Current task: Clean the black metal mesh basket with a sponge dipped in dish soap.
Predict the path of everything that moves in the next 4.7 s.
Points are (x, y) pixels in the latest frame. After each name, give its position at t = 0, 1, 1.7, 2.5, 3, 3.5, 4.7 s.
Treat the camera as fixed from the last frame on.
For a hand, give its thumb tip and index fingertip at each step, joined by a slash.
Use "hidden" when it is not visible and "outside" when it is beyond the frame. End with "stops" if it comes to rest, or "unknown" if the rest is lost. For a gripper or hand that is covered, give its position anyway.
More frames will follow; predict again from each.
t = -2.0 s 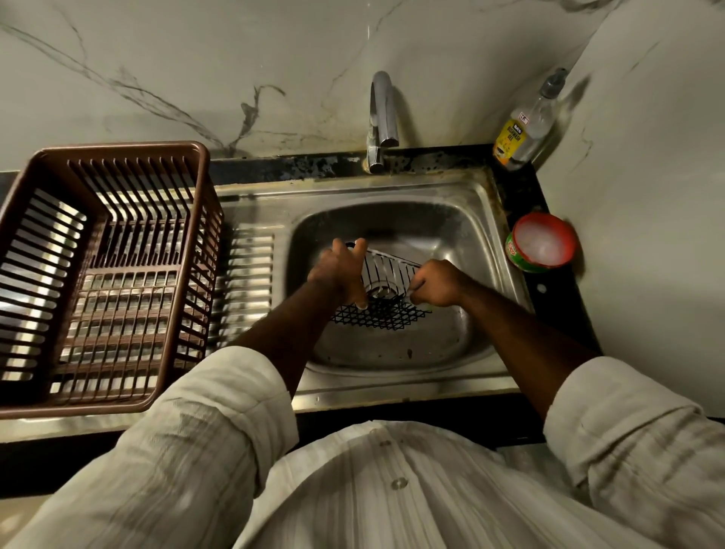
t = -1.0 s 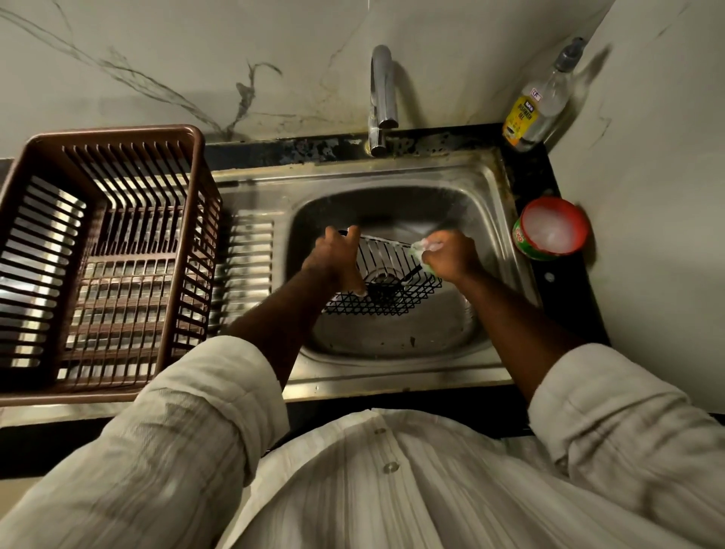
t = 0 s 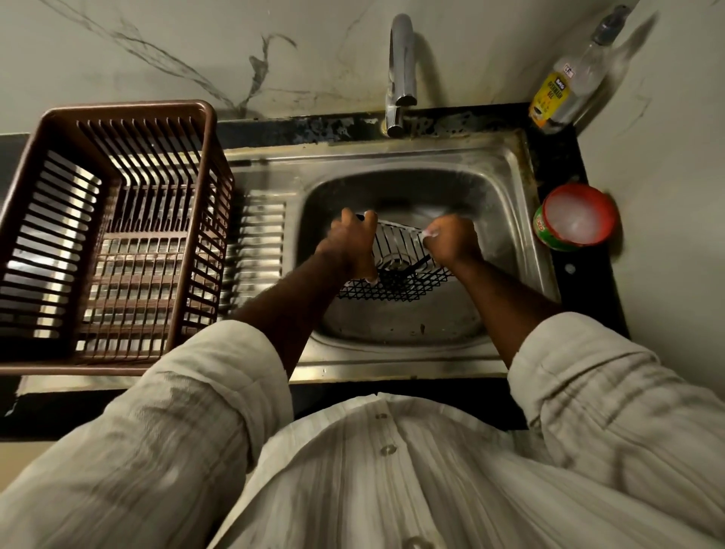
green soapy sponge: (427, 235) (431, 237) (431, 243) (447, 248) (434, 239) (438, 253) (424, 232)
left hand: (375, 283)/(369, 218) (375, 282)/(370, 216) (369, 278)/(360, 213) (366, 284)/(361, 217) (368, 281)/(362, 219) (367, 280)/(358, 220) (361, 284)/(353, 220)
right hand: (430, 240)/(431, 248) (434, 238)/(437, 248) (434, 242)/(435, 244) (447, 247)/(452, 248) (433, 238)/(435, 245) (435, 252)/(441, 258) (428, 230)/(430, 231)

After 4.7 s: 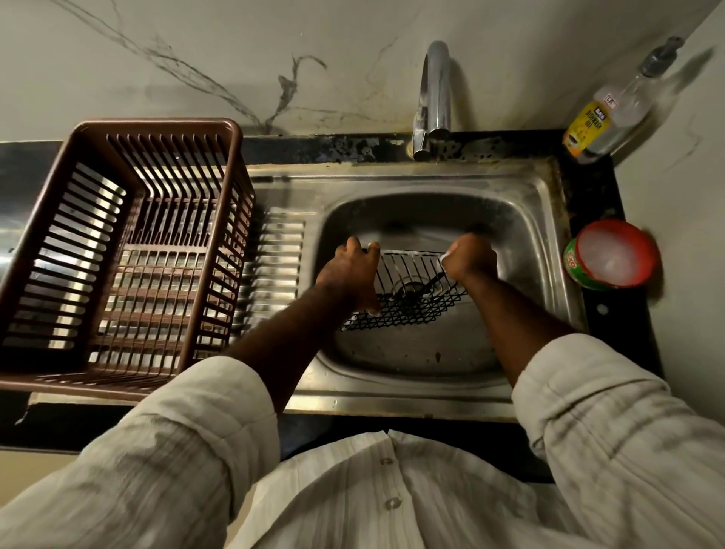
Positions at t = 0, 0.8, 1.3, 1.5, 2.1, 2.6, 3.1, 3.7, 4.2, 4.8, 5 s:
black metal mesh basket: (403, 288) (423, 283) (444, 274) (440, 274) (430, 282) (429, 286) (437, 287) (448, 292) (463, 295) stops
green soapy sponge: (445, 259) (474, 239) (456, 250) (445, 260) (432, 266) (450, 259) (453, 262) (469, 271) (490, 267) (503, 267) (505, 270)
left hand: (378, 313)/(374, 245) (397, 333)/(375, 281) (416, 290)/(417, 284) (410, 285)/(415, 291) (423, 256)/(427, 262) (416, 253)/(424, 263) (435, 254)/(429, 265) (451, 256)/(443, 272) (474, 252)/(465, 269) (475, 274)/(473, 279) (475, 272)/(474, 279)
right hand: (450, 258)/(452, 258) (481, 239)/(480, 240) (463, 246)/(462, 255) (451, 257)/(450, 264) (428, 276)/(432, 282) (451, 260)/(451, 253) (445, 269)/(442, 279) (456, 278)/(452, 283) (483, 275)/(479, 271) (505, 270)/(500, 257) (511, 281)/(503, 269)

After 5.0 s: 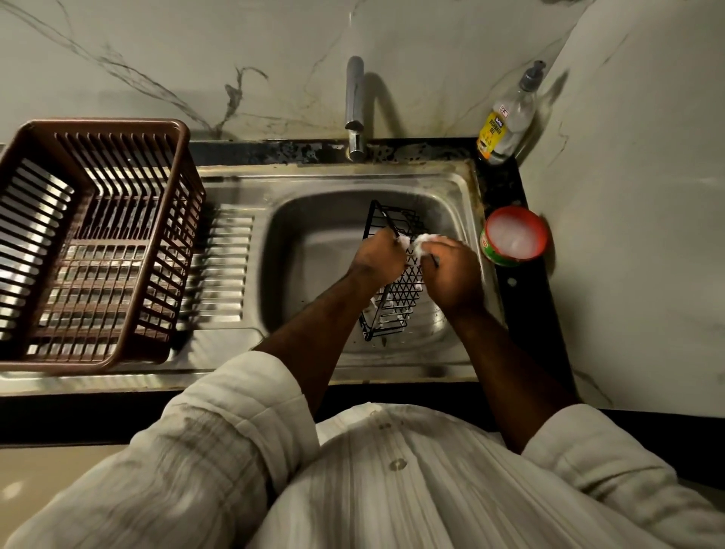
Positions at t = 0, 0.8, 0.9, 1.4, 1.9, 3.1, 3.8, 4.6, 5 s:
green soapy sponge: (424, 246) (411, 242) (415, 243) (426, 221) (426, 225) (453, 202) (431, 221) (439, 226) (409, 224)
left hand: (398, 248)/(399, 256) (396, 243)/(395, 248) (394, 242)/(394, 245) (386, 238)/(389, 245) (376, 237)/(381, 241) (389, 239)/(391, 250) (386, 241)/(386, 247) (384, 237)/(384, 244) (379, 236)/(381, 240)
right hand: (428, 254)/(423, 246) (413, 244)/(408, 238) (410, 245)/(408, 238) (429, 222)/(423, 210) (428, 225)/(421, 220) (445, 213)/(468, 183) (439, 229)/(426, 214) (442, 232)/(440, 222) (415, 232)/(402, 231)

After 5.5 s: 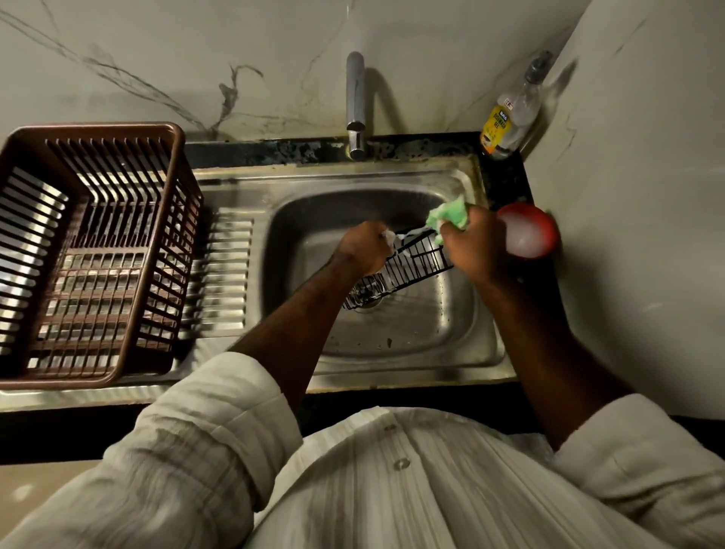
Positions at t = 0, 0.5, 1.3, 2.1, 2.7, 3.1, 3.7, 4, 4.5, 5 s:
black metal mesh basket: (399, 267) (397, 265) (401, 263) (402, 264) (398, 267) (399, 268) (394, 271) (392, 269) (386, 269) (370, 274)
green soapy sponge: (449, 215) (431, 247) (435, 238) (448, 215) (437, 246) (420, 278) (417, 264) (419, 279) (407, 277) (380, 286)
left hand: (385, 238)/(389, 246) (393, 241)/(393, 241) (394, 234)/(393, 233) (387, 237)/(386, 240) (388, 237)/(386, 234) (390, 240)/(388, 241) (389, 238)/(384, 242) (383, 242)/(381, 242) (368, 244)/(368, 245) (347, 259)/(343, 262)
right hand: (445, 220)/(452, 217) (435, 255)/(425, 247) (446, 252)/(438, 249) (452, 223)/(451, 215) (438, 255)/(432, 234) (422, 273)/(416, 278) (424, 276)/(420, 283) (421, 280)/(425, 298) (409, 285)/(416, 297) (395, 298)/(383, 292)

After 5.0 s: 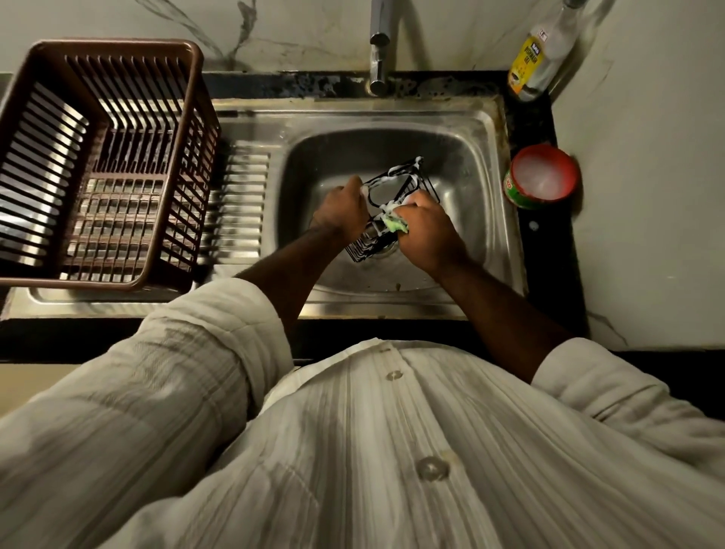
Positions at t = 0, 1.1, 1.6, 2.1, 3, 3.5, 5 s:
green soapy sponge: (394, 220) (389, 228) (399, 232) (401, 226) (393, 214) (407, 203) (417, 196)
left hand: (363, 191)/(358, 195) (378, 234)/(369, 180) (378, 231)/(368, 176) (381, 232)/(369, 179) (372, 233)/(370, 177) stops
right hand: (408, 232)/(396, 227) (400, 237)/(389, 223) (409, 239)/(397, 229) (419, 237)/(404, 217) (411, 227)/(396, 208) (407, 212)/(413, 204) (428, 206)/(419, 195)

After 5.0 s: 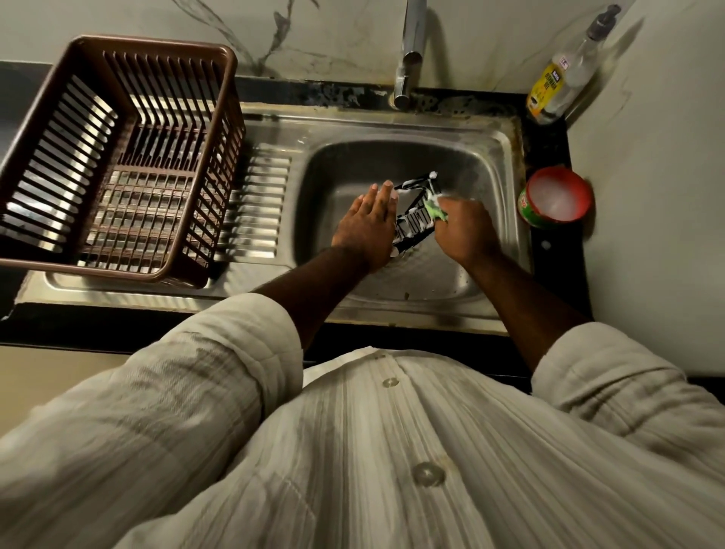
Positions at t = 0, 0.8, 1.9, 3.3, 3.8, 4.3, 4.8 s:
black metal mesh basket: (404, 215) (405, 214) (402, 221) (411, 223) (395, 226) (382, 242) (370, 253)
green soapy sponge: (435, 208) (434, 209) (402, 191) (477, 201) (462, 199) (437, 201) (375, 205)
left hand: (388, 236)/(389, 187) (390, 239)/(388, 188) (396, 238)/(391, 189) (420, 182)/(422, 190) (386, 180)/(383, 202) (366, 198)/(371, 219) (346, 231)/(349, 232)
right hand: (446, 219)/(437, 207) (446, 224)/(439, 225) (416, 205)/(396, 186) (479, 207)/(480, 194) (466, 205)/(463, 194) (440, 207)/(444, 190) (383, 213)/(374, 198)

